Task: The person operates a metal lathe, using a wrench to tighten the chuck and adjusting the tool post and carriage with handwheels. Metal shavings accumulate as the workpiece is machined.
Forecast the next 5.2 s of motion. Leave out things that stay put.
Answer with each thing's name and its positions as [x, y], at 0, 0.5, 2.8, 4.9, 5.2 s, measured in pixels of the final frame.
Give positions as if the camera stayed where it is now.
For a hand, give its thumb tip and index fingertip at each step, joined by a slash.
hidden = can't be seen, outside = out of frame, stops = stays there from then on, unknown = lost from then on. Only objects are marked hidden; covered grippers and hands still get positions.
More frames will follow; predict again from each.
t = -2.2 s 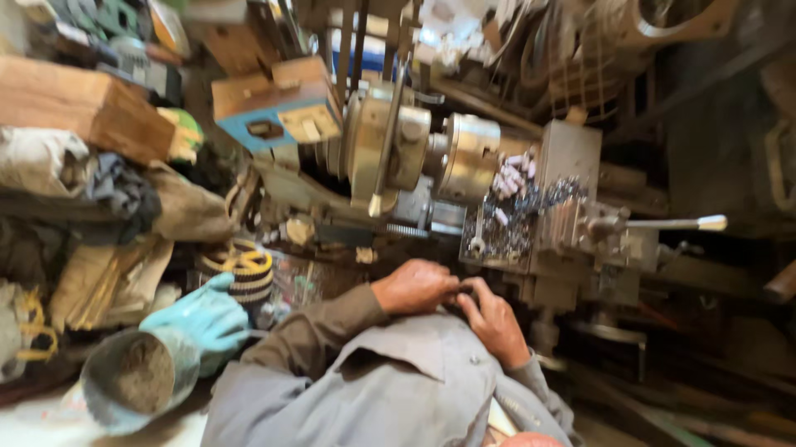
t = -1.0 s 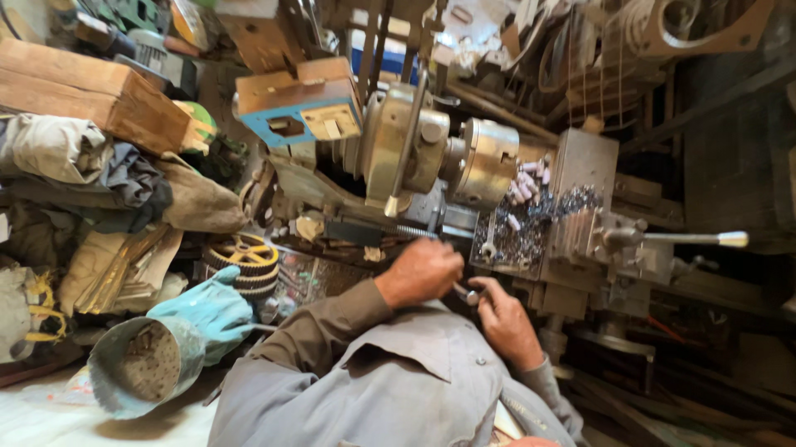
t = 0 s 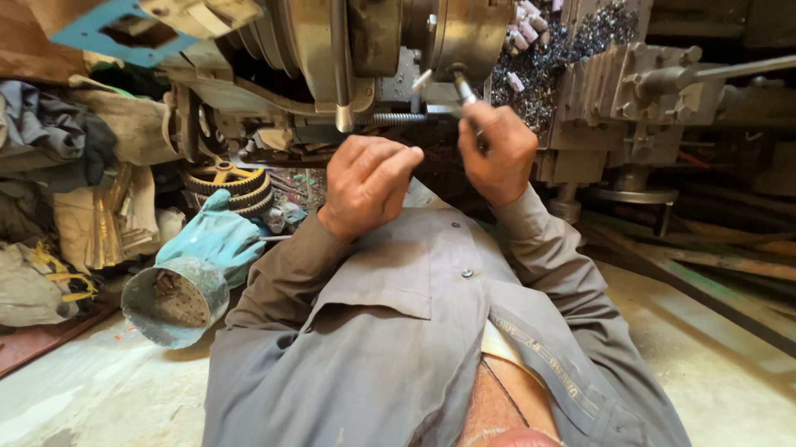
T-handle chuck key: [470, 106] [450, 124] outside hidden outside
round steel lathe chuck: [470, 40] outside outside hidden outside
left hand: [405, 162]/[414, 153] [451, 132]/[456, 73] [499, 38]/outside unknown
right hand: [462, 123]/[467, 105] [441, 119]/[449, 99] outside [538, 12]/[538, 8] outside

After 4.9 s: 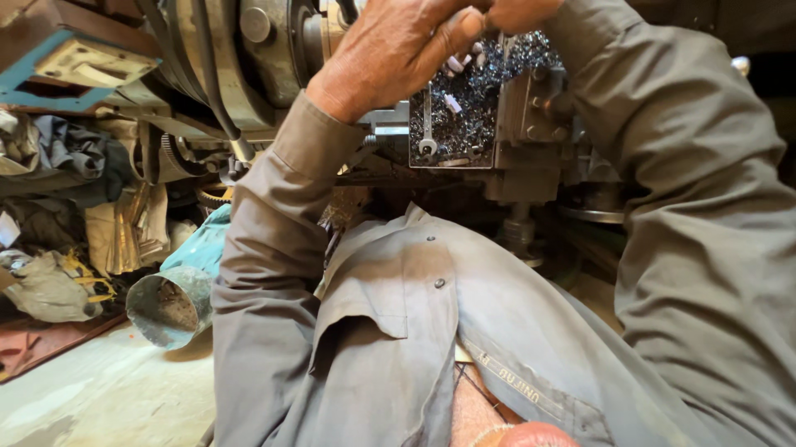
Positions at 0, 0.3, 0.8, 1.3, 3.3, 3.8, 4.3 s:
T-handle chuck key: hidden outside [398, 6] [398, 6] hidden [294, 42] hidden
short metal rod workpiece: hidden [487, 2] hidden hidden [440, 39] hidden hidden
right hand: [486, 27]/[488, 22] outside [434, 28]/[437, 45] [440, 55]/[436, 41] [444, 47]/[442, 29] [440, 42]/[436, 19] [442, 51]/[430, 21]

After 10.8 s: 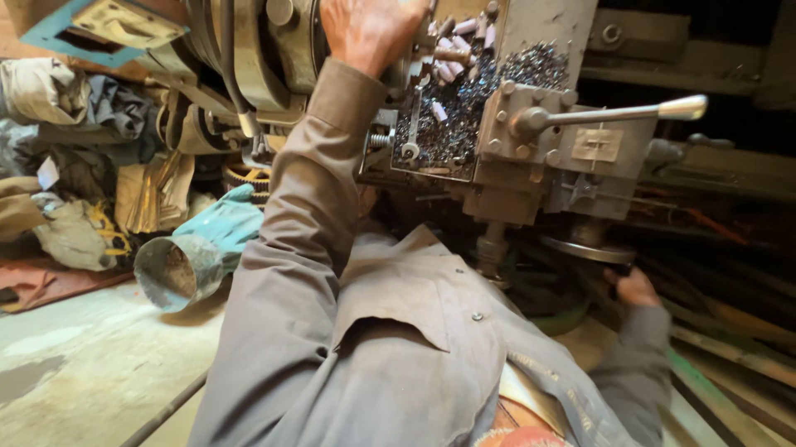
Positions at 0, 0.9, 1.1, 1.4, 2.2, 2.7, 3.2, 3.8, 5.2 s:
round steel lathe chuck: [398, 50] [414, 26] stops
large carriage handwheel: [587, 250] [584, 253] [584, 254] [587, 261] [587, 270] stops
small cross-slide handwheel: [491, 273] [491, 273] [486, 264] [487, 284] [484, 296] [485, 296] [486, 302] stops
lathe carriage with tool post: [527, 124] [521, 132] [527, 138] [533, 149] [535, 167] [537, 162] [545, 159] stops
left hand: outside/[391, 8] [437, 238]/[437, 234] [478, 261]/[480, 267] [479, 277]/[478, 285] [476, 293]/[475, 299] [473, 291]/[468, 299] [474, 295]/[464, 304] [474, 282]/[470, 282] [466, 301]/[470, 302]
right hand: [589, 259]/[595, 253] [578, 279]/[583, 267] [514, 266]/[522, 257] [578, 260]/[603, 252] [572, 251]/[598, 254] [611, 291]/[641, 296] [477, 331]/[482, 323] [481, 306]/[478, 305] [510, 309]/[511, 297]

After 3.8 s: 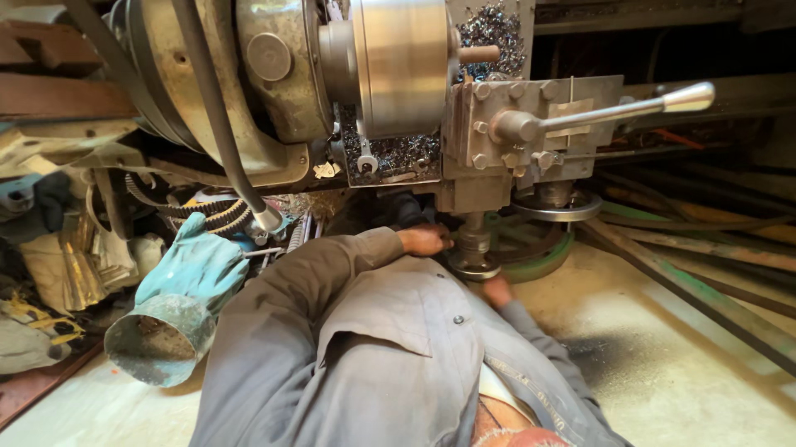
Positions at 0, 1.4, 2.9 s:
small cross-slide handwheel: [474, 264] [478, 261] [495, 231]
lathe carriage with tool post: [511, 127] [511, 127] [493, 119]
left hand: [457, 245]/[451, 244] [458, 269]/[458, 265] [85, 198]/[3, 163]
right hand: [468, 264]/[463, 262] [494, 258]/[491, 246] [522, 211]/[537, 214]

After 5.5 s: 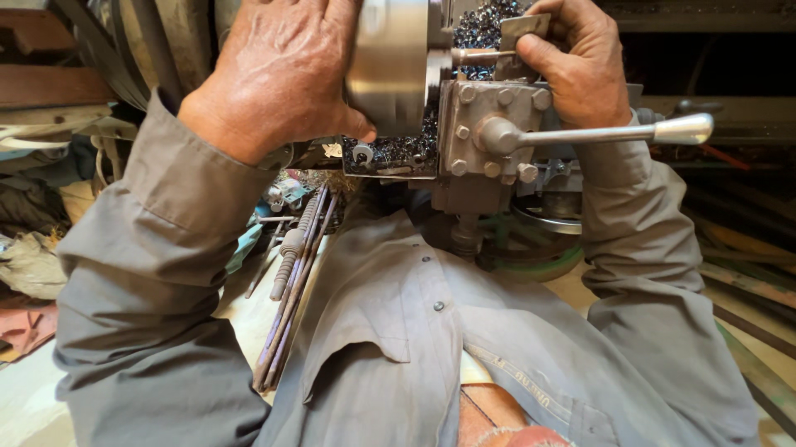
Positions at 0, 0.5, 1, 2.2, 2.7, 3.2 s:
round steel lathe chuck: [392, 65] [390, 63] [388, 62] [388, 26] [390, 25] [394, 34]
metal gauge plate with pin: [522, 40] [522, 29] [506, 48] [483, 74] [493, 72] [509, 57]
right hand: [525, 37]/[528, 25] [535, 1]/[535, 18] [510, 22]/[507, 12] [490, 34]/[498, 19] [494, 31]/[500, 22] [526, 20]/[528, 10]

